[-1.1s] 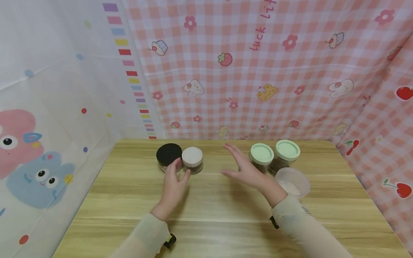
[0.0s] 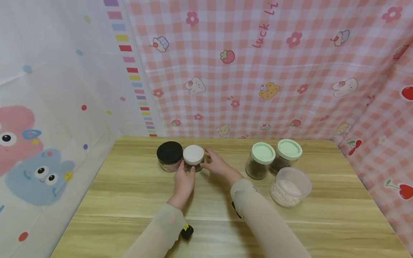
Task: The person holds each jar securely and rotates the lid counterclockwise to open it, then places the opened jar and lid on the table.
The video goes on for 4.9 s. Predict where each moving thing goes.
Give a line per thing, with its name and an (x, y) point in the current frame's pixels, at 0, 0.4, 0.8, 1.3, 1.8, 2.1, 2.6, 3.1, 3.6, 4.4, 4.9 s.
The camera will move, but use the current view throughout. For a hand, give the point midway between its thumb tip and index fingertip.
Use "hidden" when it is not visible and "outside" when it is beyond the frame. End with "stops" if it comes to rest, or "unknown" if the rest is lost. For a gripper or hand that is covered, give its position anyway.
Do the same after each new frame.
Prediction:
small clear jar of peppercorns: (195, 164) (196, 163) (196, 165) (198, 167) (201, 173) (204, 177) (209, 185) (215, 193) (223, 202) (228, 208) (225, 208)
white jar lid: (193, 154) (194, 153) (195, 155) (198, 158) (201, 163) (203, 168) (209, 175) (215, 183) (224, 193) (228, 198) (227, 198)
left hand: (189, 161) (190, 160) (191, 161) (193, 165) (197, 171) (199, 174) (204, 182) (208, 189) (216, 197) (220, 201) (223, 197)
right hand: (201, 154) (199, 156) (200, 158) (202, 161) (205, 167) (208, 171) (213, 180) (218, 188) (226, 198) (232, 203) (226, 194)

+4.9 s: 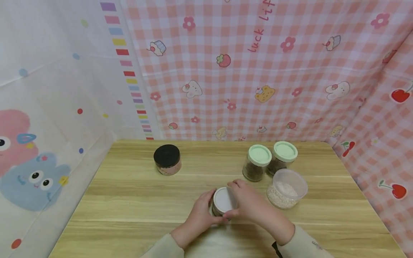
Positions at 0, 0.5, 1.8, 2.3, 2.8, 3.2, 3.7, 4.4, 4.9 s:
right hand: (224, 196) (220, 198) (218, 198) (215, 204) (219, 199) (213, 207) (217, 201) (218, 198) (213, 205)

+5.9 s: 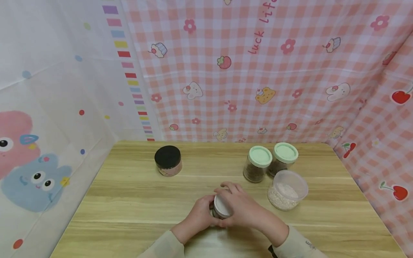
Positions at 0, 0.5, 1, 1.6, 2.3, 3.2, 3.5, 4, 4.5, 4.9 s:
white jar lid: (223, 205) (223, 206) (222, 202) (222, 204) (223, 203) (224, 203) (229, 202) (242, 196) (244, 204) (246, 206)
right hand: (215, 204) (218, 204) (218, 199) (215, 200) (216, 200) (220, 202) (225, 198) (237, 193) (240, 199) (243, 201)

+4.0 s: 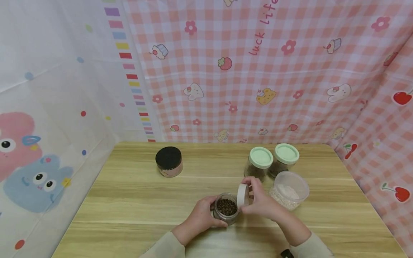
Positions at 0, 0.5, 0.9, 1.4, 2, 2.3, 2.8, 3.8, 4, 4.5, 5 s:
small clear jar of peppercorns: (226, 209) (226, 210) (226, 209) (226, 209) (226, 209) (225, 208) (224, 207) (206, 202) (203, 201) (191, 197) (177, 194)
white jar lid: (243, 197) (245, 205) (247, 207) (249, 211) (248, 212) (247, 212) (246, 210) (228, 206) (224, 205) (212, 200) (199, 197)
left hand: (224, 207) (224, 206) (224, 206) (224, 206) (223, 206) (222, 204) (221, 204) (204, 199) (201, 199) (190, 195) (177, 192)
right hand: (238, 194) (241, 200) (244, 202) (247, 208) (245, 210) (244, 209) (244, 208) (228, 204) (224, 202) (213, 198) (200, 196)

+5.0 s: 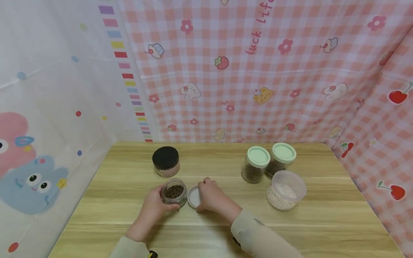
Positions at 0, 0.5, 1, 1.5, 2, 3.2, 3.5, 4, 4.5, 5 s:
small clear jar of peppercorns: (174, 194) (159, 192) (146, 191) (136, 191) (124, 190) stops
white jar lid: (196, 197) (181, 195) (168, 193) (159, 192) (148, 192) stops
left hand: (174, 192) (159, 191) (147, 192) (137, 192) (127, 193) (126, 190) (120, 180) (155, 163) (159, 162) (162, 162)
right hand: (197, 195) (184, 193) (172, 192) (163, 191) (153, 190) (158, 186) (179, 179) (193, 157) (182, 157) (175, 157)

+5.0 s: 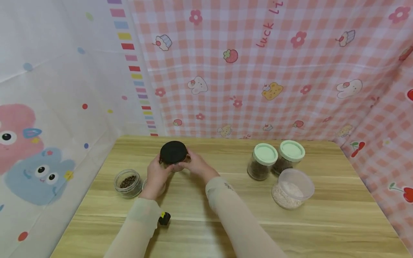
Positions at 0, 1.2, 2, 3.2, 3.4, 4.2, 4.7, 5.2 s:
jar with black lid: (174, 156) (181, 164) (197, 176) (217, 190) (220, 193) (231, 200) stops
left hand: (168, 157) (177, 167) (190, 177) (207, 190) (210, 192) (220, 201) (222, 200) (226, 199)
right hand: (180, 153) (189, 165) (204, 178) (225, 194) (227, 197) (238, 204) (239, 204) (231, 193)

